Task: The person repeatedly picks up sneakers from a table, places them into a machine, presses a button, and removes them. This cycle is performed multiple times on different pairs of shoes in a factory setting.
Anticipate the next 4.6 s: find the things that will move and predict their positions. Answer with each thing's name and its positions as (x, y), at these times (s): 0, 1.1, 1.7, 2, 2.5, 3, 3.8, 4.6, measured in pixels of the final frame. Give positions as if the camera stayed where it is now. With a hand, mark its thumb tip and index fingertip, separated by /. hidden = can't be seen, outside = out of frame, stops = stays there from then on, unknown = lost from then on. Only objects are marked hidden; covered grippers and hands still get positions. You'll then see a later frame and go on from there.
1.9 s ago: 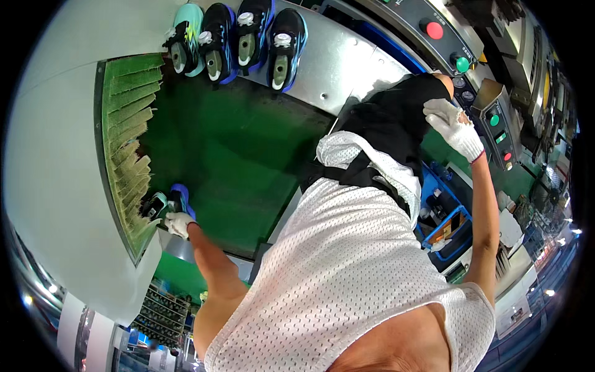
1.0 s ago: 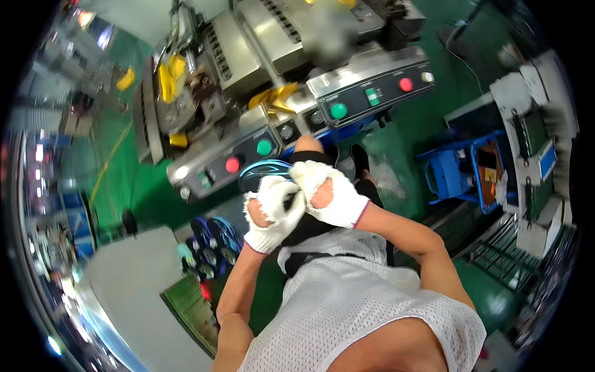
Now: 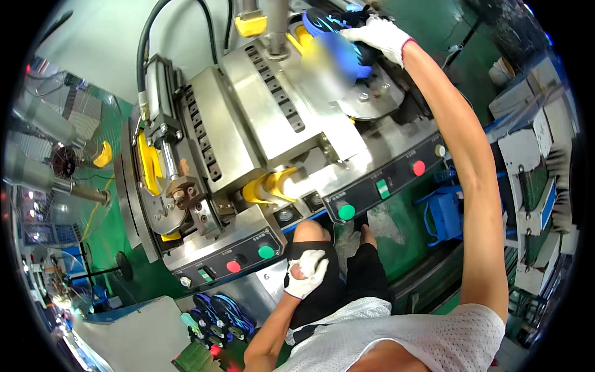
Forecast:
mint green sneaker: hidden hidden (229, 367) (231, 370) (258, 350) (253, 347) (222, 253) (167, 124)
left hand: (326, 261)/(324, 254) (254, 328)/(250, 325) (223, 367)/(225, 371) (226, 364)/(225, 368) (266, 354)/(256, 357) (253, 358)/(238, 342) (242, 310)/(223, 306) (245, 316)/(232, 311)
right hand: (345, 36)/(356, 29) (321, 210)/(316, 185) (328, 248)/(304, 236) (339, 244)/(316, 229) (319, 275)/(302, 262) (260, 322)/(265, 323) (240, 264)/(231, 252) (170, 134)/(178, 124)

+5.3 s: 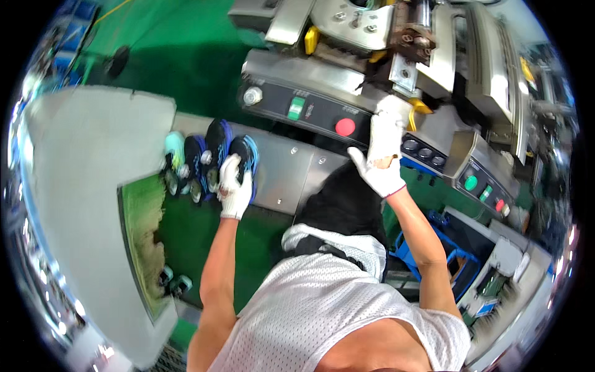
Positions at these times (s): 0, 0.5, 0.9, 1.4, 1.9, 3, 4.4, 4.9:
black and blue sneaker: hidden hidden hidden hidden hidden hidden (539, 148) (508, 101)
mint green sneaker: (180, 286) (180, 286) (180, 286) (191, 289) (202, 270) (391, 236) (444, 247) (440, 239)
left hand: (247, 173)/(238, 159) (246, 171)/(238, 157) (231, 201)/(214, 193) (176, 291)/(175, 293) (192, 277)/(193, 277) (375, 191)/(373, 192) (496, 168)/(503, 143) (502, 89)/(503, 70)
right hand: (354, 148)/(374, 115) (345, 174)/(362, 140) (245, 210)/(228, 185) (221, 201)/(210, 187) (226, 205)/(211, 187) (372, 245)/(388, 215) (421, 253)/(425, 235) (422, 251)/(424, 236)

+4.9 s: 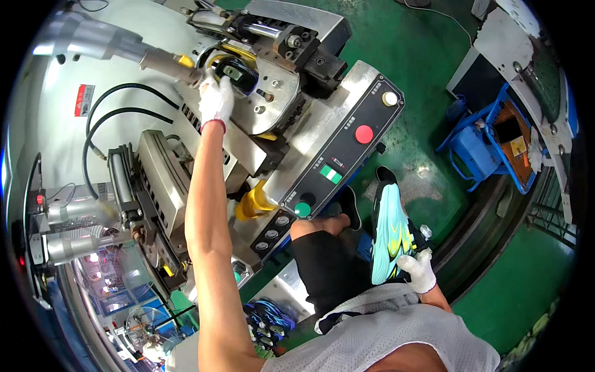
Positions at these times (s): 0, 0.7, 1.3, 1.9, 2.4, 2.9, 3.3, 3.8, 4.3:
black and blue sneaker: (232, 73) (187, 108) (290, 275) (283, 281) (299, 303) (502, 285) (566, 140) hidden hidden
mint green sneaker: (394, 232) (386, 193) (206, 84) hidden hidden (205, 237) hidden hidden hidden
left hand: (225, 77)/(209, 69) (166, 111)/(159, 101) (302, 300)/(306, 296) (309, 291)/(311, 287) (319, 286)/(320, 280) (467, 307)/(484, 313) (403, 307)/(409, 300) (314, 315)/(308, 310) (266, 340)/(257, 334)
right hand: (397, 259)/(396, 234) (400, 217)/(407, 188) (233, 71)/(245, 50) (253, 173)/(233, 131) (358, 263)/(356, 223) (454, 285)/(498, 261) (551, 155)/(563, 149) unknown

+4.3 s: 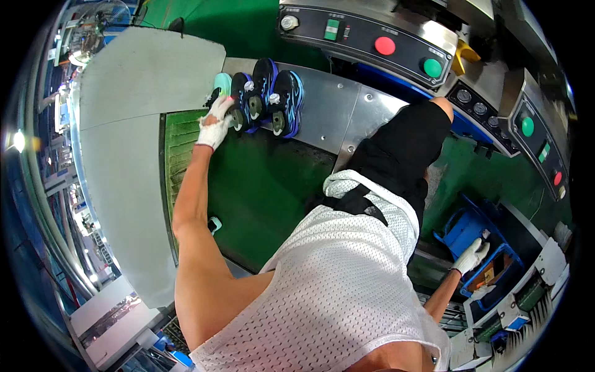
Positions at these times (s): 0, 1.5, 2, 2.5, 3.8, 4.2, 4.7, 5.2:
black and blue sneaker: (262, 90) (262, 90) (262, 90) (262, 90) (259, 87) (229, 84) (255, 117) (275, 118)
left hand: (228, 116)/(230, 101) (272, 97)/(277, 92) (281, 106)/(285, 97) (288, 109)/(287, 94) (259, 92)/(246, 88) (225, 89)/(209, 94) (244, 129)/(232, 123) (261, 132)/(251, 120)
right hand: (481, 240)/(488, 244) (455, 193)/(465, 184) (454, 179)/(462, 168) (449, 157)/(456, 142) (435, 128)/(439, 111) (405, 107)/(407, 89) (396, 118)/(398, 102) (410, 121)/(411, 107)

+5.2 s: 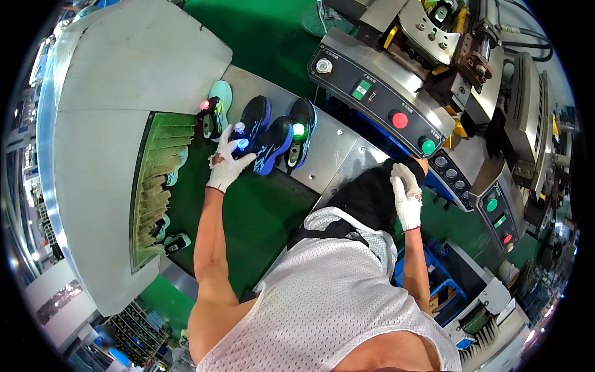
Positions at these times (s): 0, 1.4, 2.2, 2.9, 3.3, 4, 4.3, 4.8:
black and blue sneaker: (251, 123) (127, 154) (471, 282) (448, 275) (454, 299) hidden hidden hidden
black and blue sneaker: (270, 146) (160, 149) (473, 340) (483, 331) hidden hidden hidden hidden
black and blue sneaker: (299, 133) (299, 133) (299, 133) (299, 133) (299, 133) (299, 133) (299, 133) (303, 148)
left hand: (252, 156)/(243, 140) (129, 167)/(119, 158) (465, 284)/(471, 282) (423, 257)/(426, 253) (447, 314)/(453, 314) (372, 190)/(378, 178) (257, 161)/(245, 151) (303, 146)/(288, 130)
right hand: (395, 179)/(398, 167) (366, 175)/(366, 155) (450, 313)/(455, 309) (474, 338)/(477, 330) (434, 302)/(448, 320) (431, 348)/(427, 356) (437, 316)/(439, 322) (370, 220)/(389, 187)

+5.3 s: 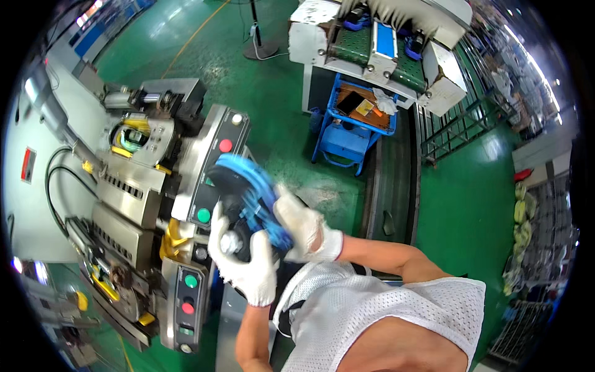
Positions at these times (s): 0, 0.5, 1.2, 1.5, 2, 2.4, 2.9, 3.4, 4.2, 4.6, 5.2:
black and blue sneaker: (249, 205) (357, 23) (368, 24) (368, 25) (370, 27) hidden hidden hidden hidden hidden hidden
mint green sneaker: outside outside outside outside outside outside outside (389, 366) (228, 359) (218, 247) (269, 185)
left hand: (261, 237)/(225, 219) (298, 218)/(282, 197) (277, 244)/(262, 233) (280, 244)/(266, 234) (277, 248)/(262, 242) (251, 292)/(240, 291) outside outside (246, 349)/(238, 351) (166, 236)/(143, 222) (127, 128)/(125, 124)
right hand: (274, 248)/(274, 199) (355, 26)/(353, 26) (361, 29)/(362, 31) (361, 41)/(374, 37) (365, 29)/(372, 24) (254, 188)/(246, 172) (225, 308)/(208, 313) (226, 274)/(209, 274) (253, 342)/(235, 338) (243, 256)/(231, 236) (285, 199)/(282, 191)

